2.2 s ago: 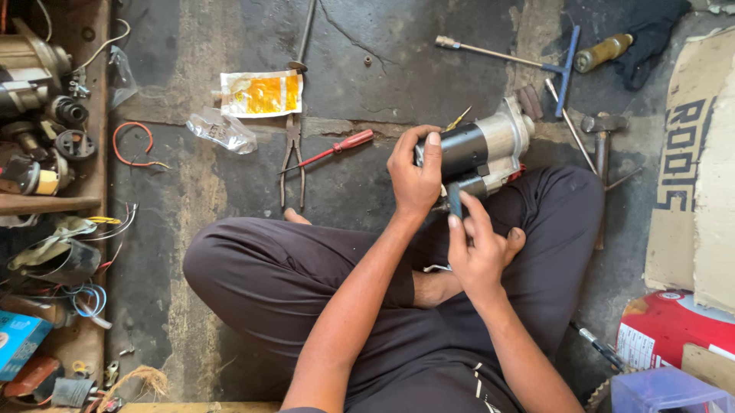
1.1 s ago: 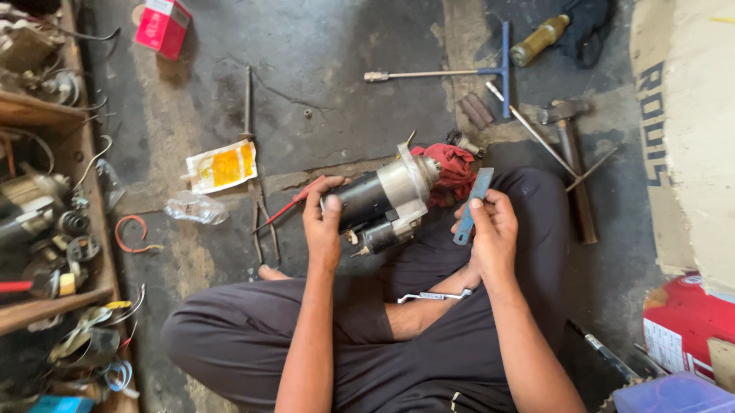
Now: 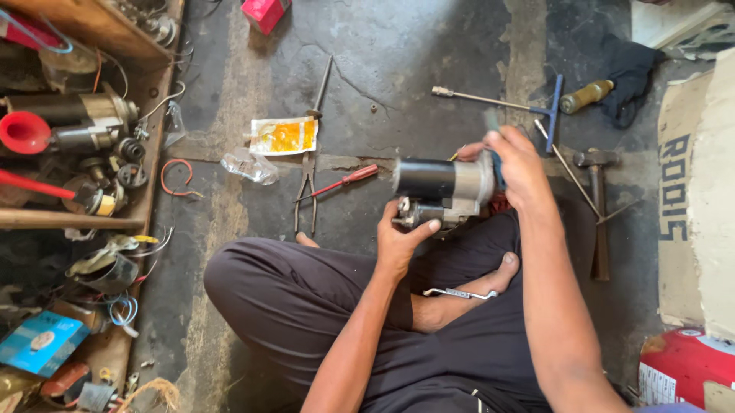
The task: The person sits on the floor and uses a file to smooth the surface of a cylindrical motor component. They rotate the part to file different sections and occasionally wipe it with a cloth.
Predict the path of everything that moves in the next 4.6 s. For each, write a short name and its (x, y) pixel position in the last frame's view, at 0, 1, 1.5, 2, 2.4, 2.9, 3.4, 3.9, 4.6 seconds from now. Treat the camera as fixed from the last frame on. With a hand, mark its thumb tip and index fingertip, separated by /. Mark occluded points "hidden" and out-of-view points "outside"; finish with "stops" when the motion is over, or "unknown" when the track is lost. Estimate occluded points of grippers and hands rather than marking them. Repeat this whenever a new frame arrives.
black and silver starter motor: (446, 189) (450, 219) (441, 207) (445, 196) (446, 200) (446, 203) (448, 199) (449, 195) (444, 195)
flat blue-grey file blade: (496, 149) (543, 255) (528, 244) (503, 259) (487, 274) (478, 270) (498, 269) (491, 258) (531, 250)
left hand: (436, 225)/(416, 201) (473, 209)/(492, 169) (474, 224)/(501, 190) (474, 230)/(496, 209) (469, 250)/(497, 182) (452, 250)/(498, 177) (456, 242)/(498, 170) (458, 240)/(495, 167) (443, 218)/(485, 177)
right hand: (492, 133)/(485, 141) (546, 244)/(535, 237) (529, 242)/(529, 225) (503, 261)/(503, 240) (485, 272)/(485, 250) (478, 267)/(477, 247) (499, 285)/(507, 255) (489, 267)/(496, 239) (528, 256)/(539, 238)

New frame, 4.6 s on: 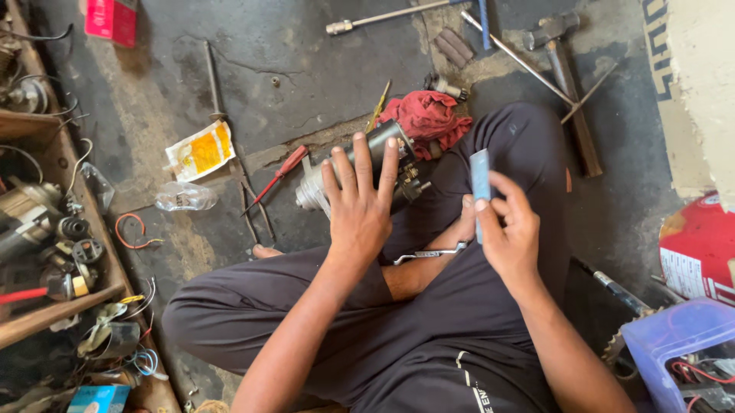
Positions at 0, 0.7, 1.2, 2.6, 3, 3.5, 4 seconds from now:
black and silver starter motor: (361, 171) (358, 177) (372, 179) (381, 186) (373, 199) stops
flat blue-grey file blade: (481, 193) (449, 220) (466, 213) (401, 144) (357, 149) (350, 140) (356, 148)
left hand: (377, 191)/(391, 137) (381, 205)/(383, 134) (388, 206)/(388, 146) (372, 165)/(357, 130) stops
right hand: (478, 202)/(487, 175) (455, 231)/(453, 206) (467, 223)/(476, 194) (405, 163)/(406, 129) (356, 159)/(350, 127) (355, 159)/(353, 128) (360, 161)/(354, 132)

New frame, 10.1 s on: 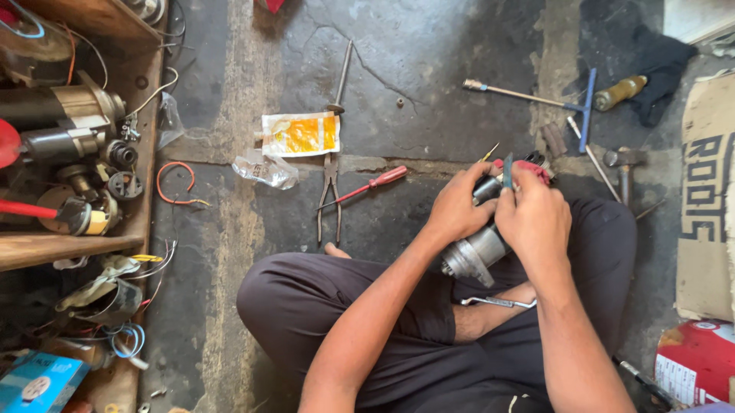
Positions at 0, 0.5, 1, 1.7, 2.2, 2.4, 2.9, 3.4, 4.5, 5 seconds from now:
black and silver starter motor: (482, 233) (481, 234) (481, 235) (481, 233) (482, 231) (482, 230) (483, 234) (478, 231) (508, 231) (508, 228)
flat blue-grey file blade: (508, 176) (506, 171) (505, 189) (506, 188) (508, 180) (510, 171) (508, 180) (500, 164) (571, 271) (562, 267)
left hand: (496, 201)/(492, 167) (494, 201)/(488, 167) (497, 204)/(489, 169) (497, 202)/(489, 168) (499, 204)/(489, 169) (497, 205)/(490, 172) (497, 203)/(473, 161) (495, 202)/(482, 166) (513, 254)/(541, 217) (509, 253)/(535, 221)
right hand: (505, 184)/(511, 166) (503, 189)/(510, 171) (501, 194)/(507, 174) (503, 193)/(506, 174) (508, 195)/(511, 175) (508, 184)/(512, 165) (506, 185)/(509, 163) (504, 180)/(506, 157) (579, 279)/(582, 256) (567, 274)/(566, 251)

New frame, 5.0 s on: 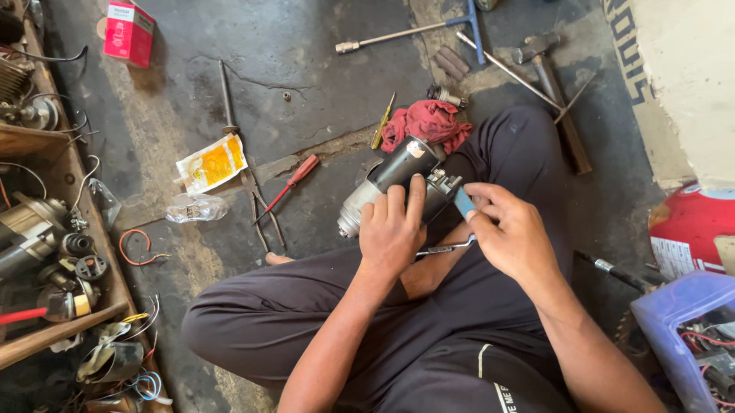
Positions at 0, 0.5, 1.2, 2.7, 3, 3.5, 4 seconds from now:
black and silver starter motor: (396, 189) (388, 186) (394, 203) (392, 193) (390, 178) (398, 210) (390, 197)
flat blue-grey file blade: (467, 208) (462, 206) (468, 184) (494, 148) (499, 187) (481, 188) (513, 179)
left hand: (411, 212)/(416, 174) (401, 209)/(404, 164) (396, 204)/(394, 164) (399, 179)/(368, 149) (388, 185)/(351, 153) (376, 236)/(367, 186) (362, 223)/(385, 172)
right hand: (472, 215)/(469, 189) (474, 218)/(464, 198) (476, 199)/(476, 178) (501, 158)/(498, 145) (502, 195)/(500, 182) (481, 198)/(482, 180) (527, 192)/(521, 156)

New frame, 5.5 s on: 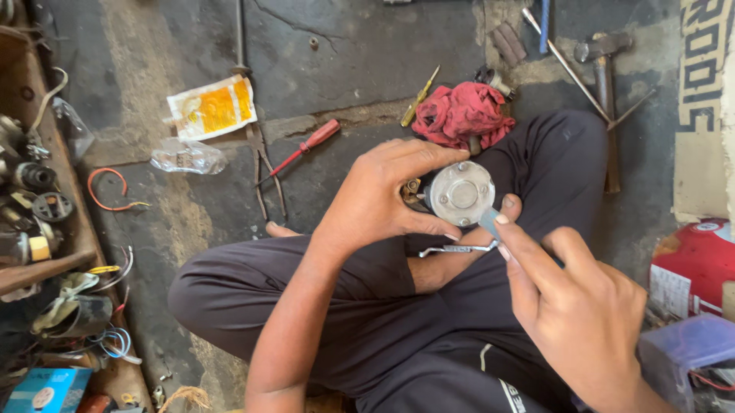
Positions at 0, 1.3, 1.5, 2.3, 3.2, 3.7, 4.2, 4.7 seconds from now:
flat blue-grey file blade: (491, 224) (486, 212) (489, 214) (494, 221) (496, 197) (518, 219) (494, 208) (493, 210)
left hand: (452, 238)/(460, 149) (454, 239)/(460, 150) (454, 238)/(460, 153) (456, 237)/(462, 149) (454, 233)/(457, 149) (498, 215)/(450, 147) (502, 217)/(448, 156) (507, 219)/(450, 152)
right hand: (504, 247)/(493, 213) (507, 244)/(500, 211) (510, 244)/(503, 209) (509, 244)/(497, 211) (513, 231)/(508, 196) (499, 227)/(505, 192) (501, 230)/(497, 198) (500, 227)/(498, 197)

